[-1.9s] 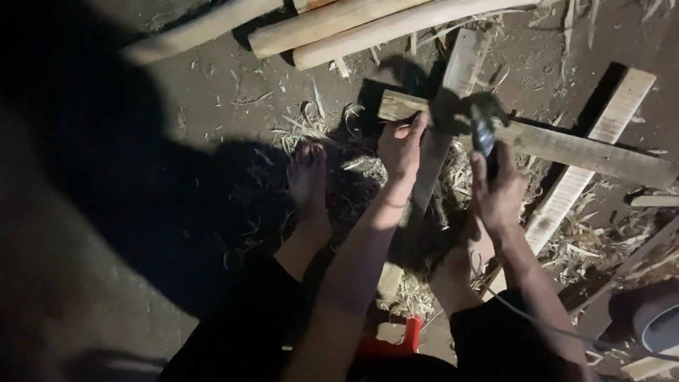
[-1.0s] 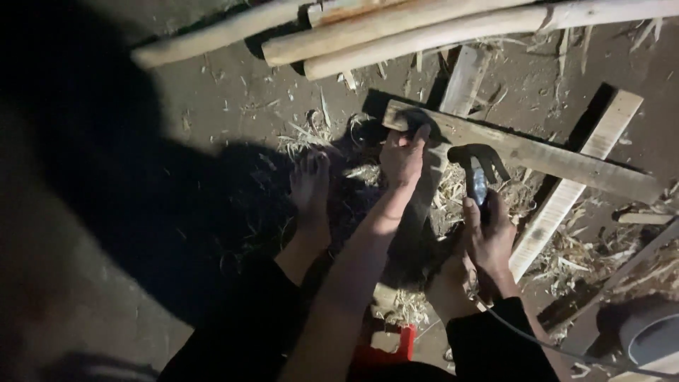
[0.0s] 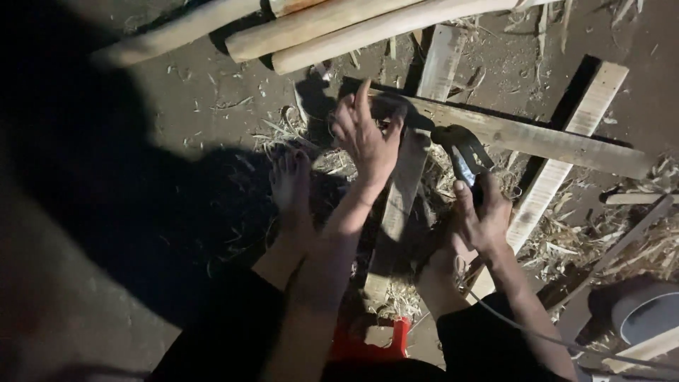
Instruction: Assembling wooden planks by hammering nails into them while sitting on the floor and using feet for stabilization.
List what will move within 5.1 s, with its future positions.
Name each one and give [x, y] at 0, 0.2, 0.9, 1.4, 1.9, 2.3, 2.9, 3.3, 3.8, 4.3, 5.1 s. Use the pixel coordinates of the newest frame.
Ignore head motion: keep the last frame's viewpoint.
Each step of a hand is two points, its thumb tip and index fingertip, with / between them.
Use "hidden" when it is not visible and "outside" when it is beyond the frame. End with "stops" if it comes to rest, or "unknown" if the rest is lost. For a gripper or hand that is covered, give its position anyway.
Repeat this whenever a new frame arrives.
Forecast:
claw hammer with dark handle: [467, 172] [467, 168] [473, 199] [490, 210] [566, 143] [512, 151] [466, 75] [454, 54] [445, 36] [434, 47] [439, 38]
left hand: [405, 110]/[369, 80] [416, 110]/[381, 77] [417, 108]/[403, 70] [427, 118]/[422, 93] [406, 109]/[368, 76] [405, 106]/[373, 88] [401, 106]/[379, 89] [406, 109]/[377, 84] [410, 107]/[377, 84] [410, 102]/[374, 78] [405, 110]/[375, 86]
right hand: [450, 184]/[462, 181] [453, 178]/[467, 171] [463, 196]/[465, 185] [492, 201]/[473, 182] [512, 133]/[514, 137] [458, 122]/[480, 144] [434, 74]/[456, 105] [429, 28]/[437, 31] [420, 16]/[433, 31] [409, 20]/[420, 8] [415, 20]/[426, 25]

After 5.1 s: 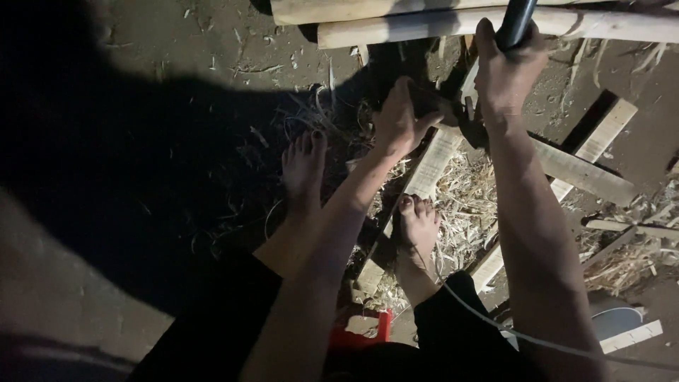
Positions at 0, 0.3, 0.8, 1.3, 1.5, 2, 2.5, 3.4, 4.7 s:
claw hammer with dark handle: [503, 53] [504, 50] [502, 48] [677, 230] outside [581, 267] [542, 278] [497, 211] [496, 184]
left hand: [439, 116]/[416, 84] [447, 115]/[417, 84] [440, 113]/[425, 97] [466, 95]/[422, 48] [515, 141]/[531, 131] [476, 180]/[464, 152] [477, 156]/[476, 128] [448, 106]/[418, 83] [451, 103]/[420, 86]
right hand: [483, 27]/[493, 36] [486, 22]/[494, 35] [482, 33]/[493, 40] [676, 211]/[671, 213] [411, 220]/[416, 223] [605, 261]/[593, 270] [570, 328]/[555, 309] [486, 227]/[489, 217] [486, 195]/[490, 185]

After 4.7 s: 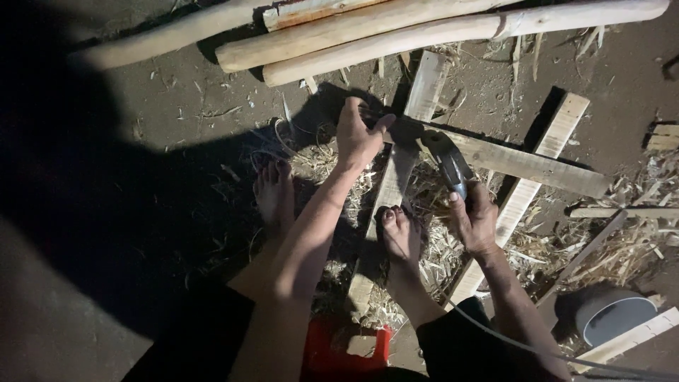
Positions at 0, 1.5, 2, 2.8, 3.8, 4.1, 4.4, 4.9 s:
claw hammer with dark handle: [456, 183] [456, 189] [444, 182] [438, 179] [439, 206] [441, 200] [446, 194] [447, 187]
right hand: [448, 195]/[452, 185] [378, 225]/[388, 207] [435, 191]/[435, 185] [424, 192]/[425, 184] [436, 219]/[451, 200] [441, 204]/[452, 180] [443, 198]/[454, 178] [444, 184]/[454, 172]

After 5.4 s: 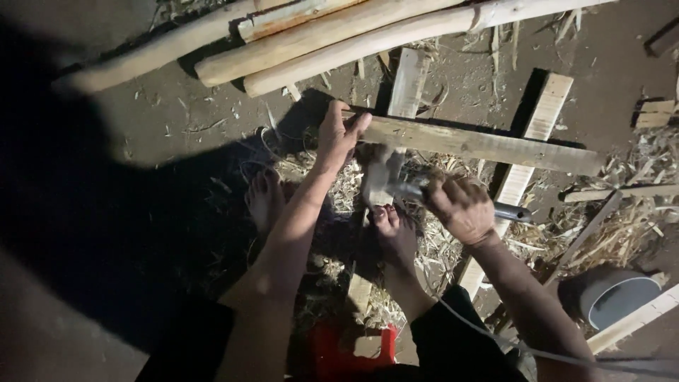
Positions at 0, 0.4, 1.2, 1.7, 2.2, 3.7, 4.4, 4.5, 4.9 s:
claw hammer with dark handle: [433, 195] [434, 192] [440, 181] [440, 206] [470, 232] [469, 215] [506, 244] [522, 241] [489, 192]
left hand: [372, 117]/[350, 110] [373, 117]/[352, 109] [372, 110]/[350, 105] [382, 116]/[369, 103] [406, 133]/[402, 113] [400, 132]/[397, 115] [427, 132]/[422, 129] [424, 132]/[419, 131] [398, 124]/[377, 96]
right hand: [427, 188]/[434, 171] [435, 184]/[437, 172] [437, 177]/[443, 164] [433, 214]/[447, 204] [460, 242]/[463, 245] [457, 222]/[462, 225] [510, 240]/[501, 222] [546, 240]/[522, 218] [476, 188]/[493, 177]

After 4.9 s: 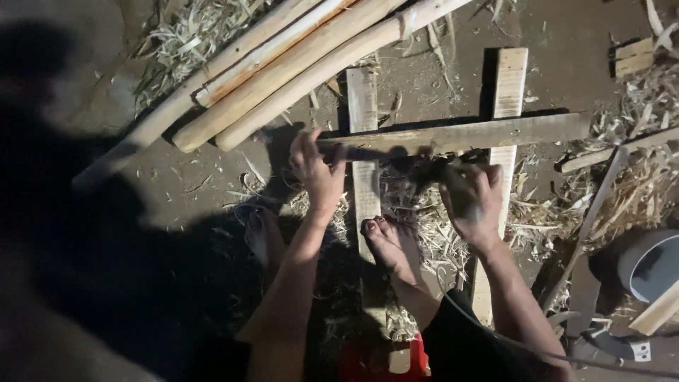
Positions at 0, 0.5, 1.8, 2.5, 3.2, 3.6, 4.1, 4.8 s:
claw hammer with dark handle: [454, 186] [455, 173] [407, 121] [432, 119] [382, 173] [352, 208] [374, 142] [413, 107]
left hand: [350, 147]/[322, 128] [343, 145]/[305, 128] [326, 158]/[312, 142] [321, 157]/[309, 143] [321, 152]/[314, 140] [329, 169]/[314, 149] [342, 186]/[336, 182] [350, 183]/[344, 178]
right hand: [443, 185]/[453, 171] [406, 173]/[412, 173] [362, 128]/[367, 133] [377, 127]/[385, 131] [340, 173]/[344, 172] [331, 206]/[336, 196] [352, 177]/[363, 169] [385, 118]/[406, 129]

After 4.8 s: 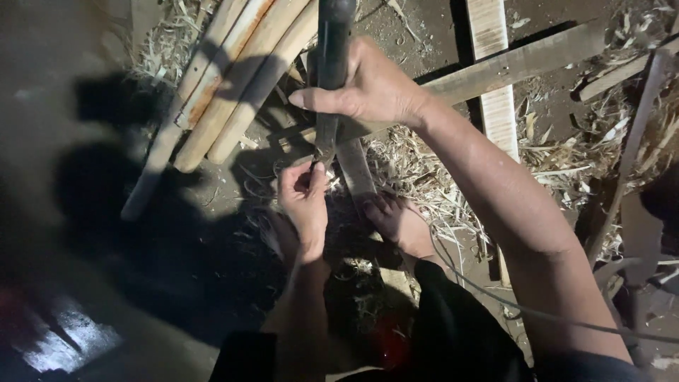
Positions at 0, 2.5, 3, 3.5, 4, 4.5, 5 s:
claw hammer with dark handle: [331, 80] [331, 60] [332, 65] [333, 70] [334, 75] [474, 94] [421, 173]
left hand: [320, 169]/[312, 166] [276, 133]/[284, 137] [290, 132]/[281, 136] [281, 142]/[286, 140] [271, 144]/[273, 143] [294, 139]/[270, 134] [309, 140]/[273, 141]
right hand: [304, 101]/[334, 105] outside unknown

